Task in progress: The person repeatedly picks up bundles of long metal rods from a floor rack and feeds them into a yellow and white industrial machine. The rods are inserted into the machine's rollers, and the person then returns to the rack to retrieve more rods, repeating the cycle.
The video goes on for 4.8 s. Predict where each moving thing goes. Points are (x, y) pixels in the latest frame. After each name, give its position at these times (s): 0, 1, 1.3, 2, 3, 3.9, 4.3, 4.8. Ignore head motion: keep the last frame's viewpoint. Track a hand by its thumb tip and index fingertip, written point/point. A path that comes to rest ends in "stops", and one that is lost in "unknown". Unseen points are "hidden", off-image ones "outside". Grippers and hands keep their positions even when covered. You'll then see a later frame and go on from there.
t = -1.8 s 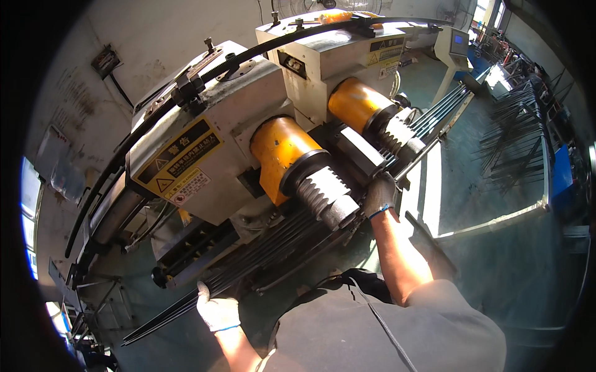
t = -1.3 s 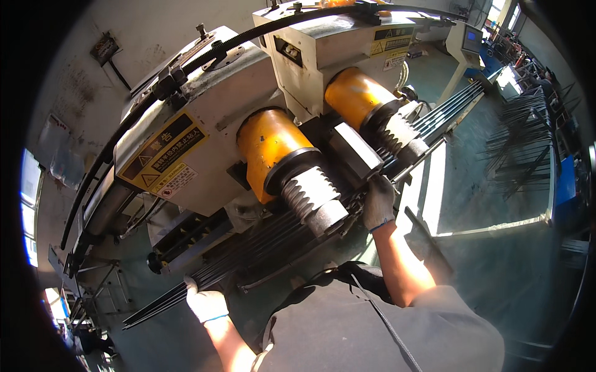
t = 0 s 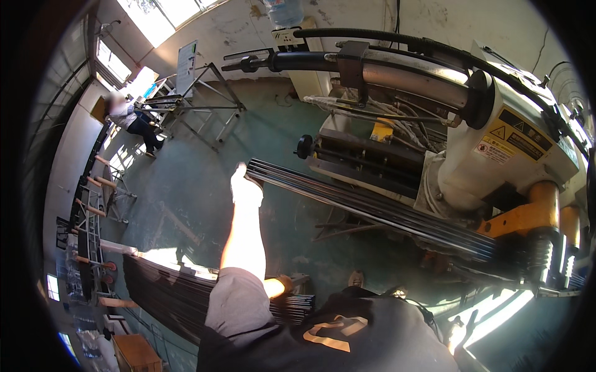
bundle of long dark metal rods: (438, 230) (459, 239) (467, 249) (440, 291) (492, 244) (540, 271) (534, 266) (532, 265)
left hand: (243, 163)/(248, 159) (247, 164)/(262, 162) (241, 159)/(255, 159) (377, 247)/(376, 238) (379, 222)/(393, 230) (585, 144)/(574, 106) unknown
right hand: (464, 314)/(458, 317) (455, 319)/(453, 322) (453, 314)/(452, 317) (479, 305)/(478, 302) (542, 280)/(541, 273) (552, 261)/(550, 254) (550, 261)/(552, 252) (544, 261)/(547, 254)

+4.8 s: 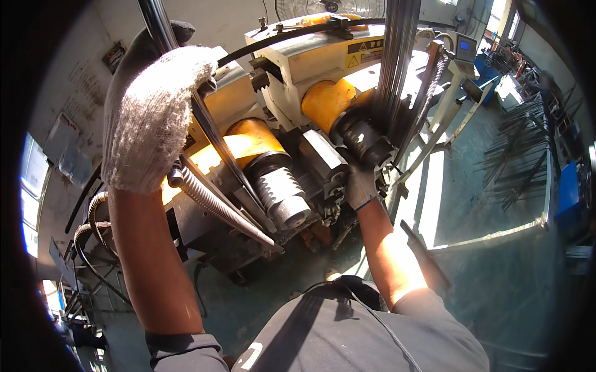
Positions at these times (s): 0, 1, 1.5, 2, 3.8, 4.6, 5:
bundle of long dark metal rods: (312, 191) (314, 191) (315, 189) (310, 188) outside hidden hidden
left hand: (178, 70)/(192, 62) (197, 74)/(207, 54) (165, 81)/(176, 64) (135, 108)/(146, 88) unknown
right hand: (339, 163)/(338, 153) (343, 157)/(340, 151) (345, 164)/(337, 167) (338, 177)/(332, 171) outside unknown

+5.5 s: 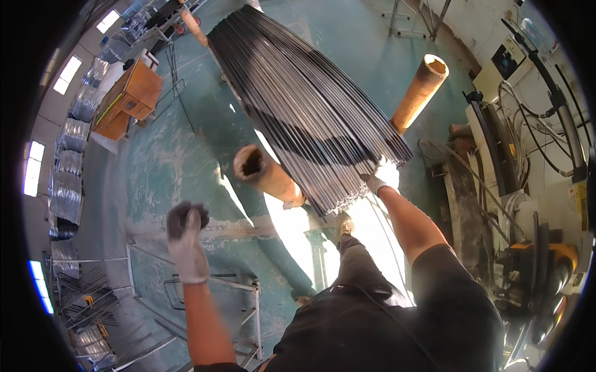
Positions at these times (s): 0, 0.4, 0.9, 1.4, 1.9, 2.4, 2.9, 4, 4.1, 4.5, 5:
bundle of long dark metal rods: hidden hidden hidden (324, 94) (343, 124) (382, 186) (503, 266) (540, 253) stops
left hand: (191, 212)/(191, 205) (260, 146)/(258, 146) (255, 151)/(254, 152) (262, 147)/(257, 144) (353, 154)/(352, 151) (355, 128)/(363, 133) (477, 106)/(482, 111) (530, 137)/(529, 145) (525, 145)/(524, 154) (527, 146)/(528, 156) (533, 165)/(532, 173)
right hand: (362, 176)/(384, 154) (357, 155)/(383, 143) (368, 158)/(376, 155) (371, 151)/(375, 150) (414, 229)/(422, 231) (438, 314)/(440, 318) (492, 356)/(497, 357) (531, 319)/(531, 314) (531, 318)/(533, 311) (529, 314)/(530, 311) (534, 315)/(532, 309)

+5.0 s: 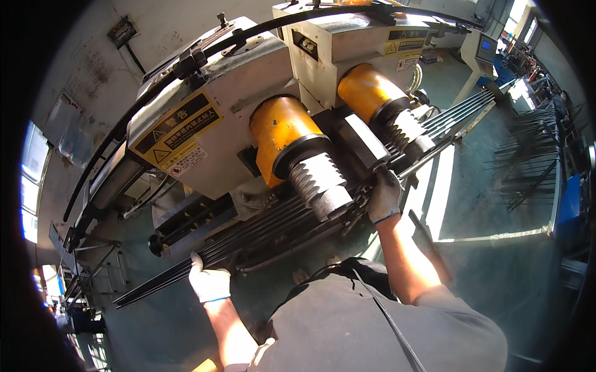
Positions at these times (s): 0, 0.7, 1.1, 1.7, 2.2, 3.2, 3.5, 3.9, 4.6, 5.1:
bundle of long dark metal rods: (293, 214) (299, 211) (273, 219) (236, 241) (227, 246) (297, 224) (297, 224) (297, 224) (289, 207) (340, 183)
left hand: (187, 255)/(196, 247) (202, 255)/(211, 247) (158, 279)/(161, 271) (121, 307)/(124, 299) (124, 305)/(124, 298) (143, 318)/(146, 306) (220, 285)/(216, 279) (226, 278)/(223, 271) (180, 276)/(184, 262) (109, 259)/(113, 242)
right hand: (381, 163)/(370, 170) (389, 198)/(388, 186) (389, 212)/(389, 210) (365, 259)/(364, 265) (365, 250)/(365, 256) (346, 246)/(350, 248) (374, 232)/(377, 234) (369, 229)/(372, 229) (386, 174)/(379, 171) (386, 152)/(373, 161)

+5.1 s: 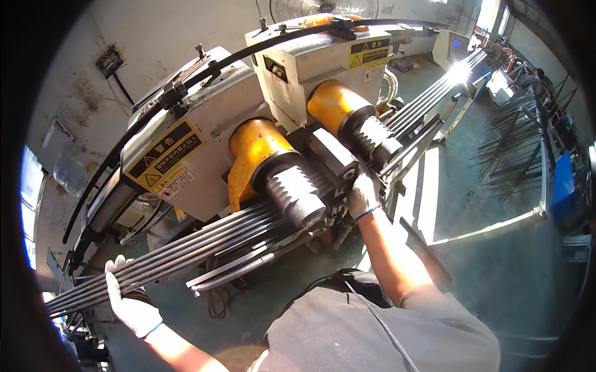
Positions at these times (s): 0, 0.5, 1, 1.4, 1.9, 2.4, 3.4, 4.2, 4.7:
bundle of long dark metal rods: (312, 191) (327, 188) (333, 187) (331, 188) (329, 187) (333, 181) (326, 185) (330, 188) (344, 306)
left hand: (109, 275)/(112, 259) (78, 172)/(72, 151) (209, 61)/(211, 53) (205, 64)/(215, 54) (197, 63)/(206, 54) (201, 37)/(206, 33) (150, 119)/(160, 106) (190, 96)/(192, 95) outside
right hand: (360, 160)/(348, 170) (346, 150)/(343, 146) (347, 154)/(346, 140) (346, 156)/(344, 143) (340, 173)/(342, 149) (336, 173)/(343, 150) (347, 167)/(335, 171) (346, 169)/(336, 172) (381, 194)/(373, 185)

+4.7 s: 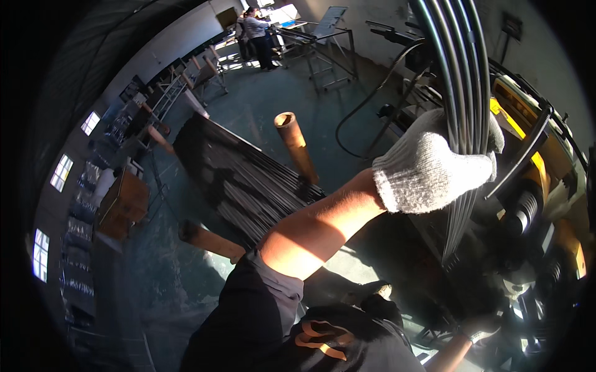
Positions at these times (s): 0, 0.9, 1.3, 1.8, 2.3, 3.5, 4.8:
bundle of long dark metal rods: (453, 260) outside hidden hidden hidden hidden hidden
bundle of long dark metal rods: hidden hidden hidden hidden hidden (242, 174) (329, 248)
left hand: (490, 166)/(497, 151) outside unknown
right hand: (501, 306)/(507, 298) (209, 290)/(217, 287) unknown

